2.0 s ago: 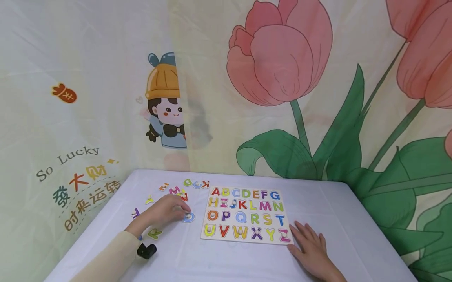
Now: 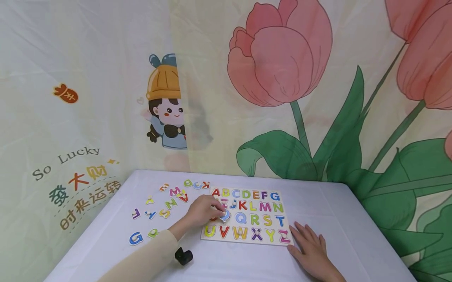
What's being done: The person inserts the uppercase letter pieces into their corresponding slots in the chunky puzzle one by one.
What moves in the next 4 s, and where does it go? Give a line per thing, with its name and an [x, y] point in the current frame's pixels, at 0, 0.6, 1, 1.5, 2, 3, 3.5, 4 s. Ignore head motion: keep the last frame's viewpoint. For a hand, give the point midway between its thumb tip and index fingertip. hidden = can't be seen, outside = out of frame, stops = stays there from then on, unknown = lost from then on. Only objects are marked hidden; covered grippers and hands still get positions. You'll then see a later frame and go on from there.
light blue letter Q piece: [225, 215] [240, 218] stops
left hand: [223, 215] [238, 218] [240, 218] [241, 219] [240, 218] [235, 215] [202, 197] [184, 194]

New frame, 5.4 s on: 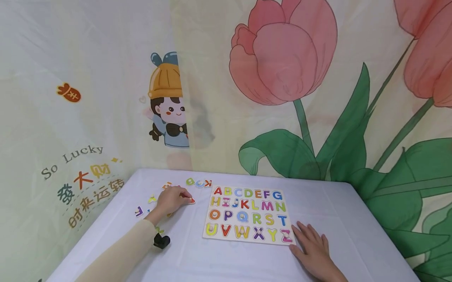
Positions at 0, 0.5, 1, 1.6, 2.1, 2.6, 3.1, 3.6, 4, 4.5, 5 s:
red letter A piece: [190, 201] [189, 201] [189, 201] [192, 199] [209, 193] [217, 191] stops
left hand: [189, 201] [189, 201] [188, 202] [192, 199] [207, 193] [215, 190] [217, 190] [216, 190] [216, 191] [210, 184] [202, 182]

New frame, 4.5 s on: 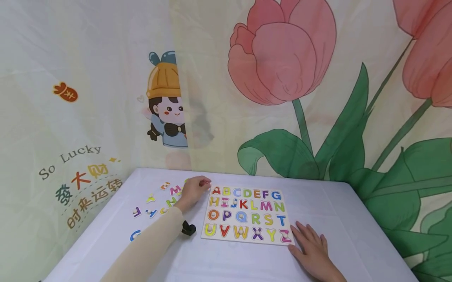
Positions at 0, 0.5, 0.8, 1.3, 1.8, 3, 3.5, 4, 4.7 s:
red letter K piece: [208, 184] [208, 184] [207, 184] [207, 186] [198, 200] [196, 209] [197, 206] [195, 207] [193, 208]
left hand: [208, 184] [201, 182] [206, 183] [207, 184] [197, 199] [197, 209] [195, 204] [191, 206] [191, 206]

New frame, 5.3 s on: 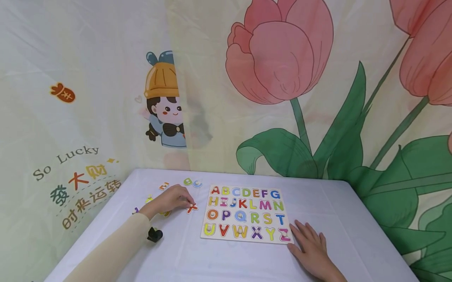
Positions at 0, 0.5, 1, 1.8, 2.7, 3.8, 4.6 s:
red letter K piece: [192, 208] [201, 203] [223, 202] [241, 203] stops
left hand: [191, 207] [199, 202] [221, 200] [239, 203] [240, 203] [214, 195] [153, 222]

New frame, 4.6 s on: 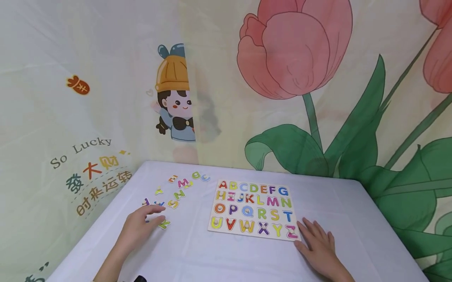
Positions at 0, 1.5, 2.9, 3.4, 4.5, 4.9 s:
green letter R piece: [165, 225] [169, 221] [261, 213] stops
left hand: [162, 214] [165, 221] [257, 214] [261, 213] [258, 208] [226, 189]

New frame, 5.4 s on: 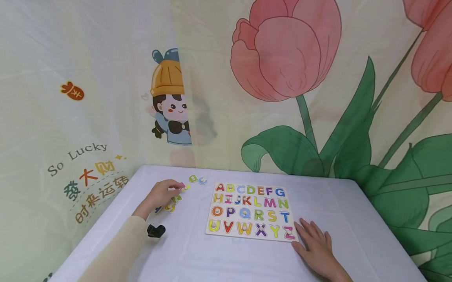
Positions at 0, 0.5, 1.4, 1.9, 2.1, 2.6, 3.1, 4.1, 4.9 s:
green letter N piece: [177, 198] [177, 198] [188, 200] [187, 201] [187, 202] [187, 201] [187, 202] [221, 197] [270, 205]
left hand: [179, 190] [175, 197] [186, 198] [184, 201] [182, 198] [183, 201] [183, 202] [219, 197] [269, 204]

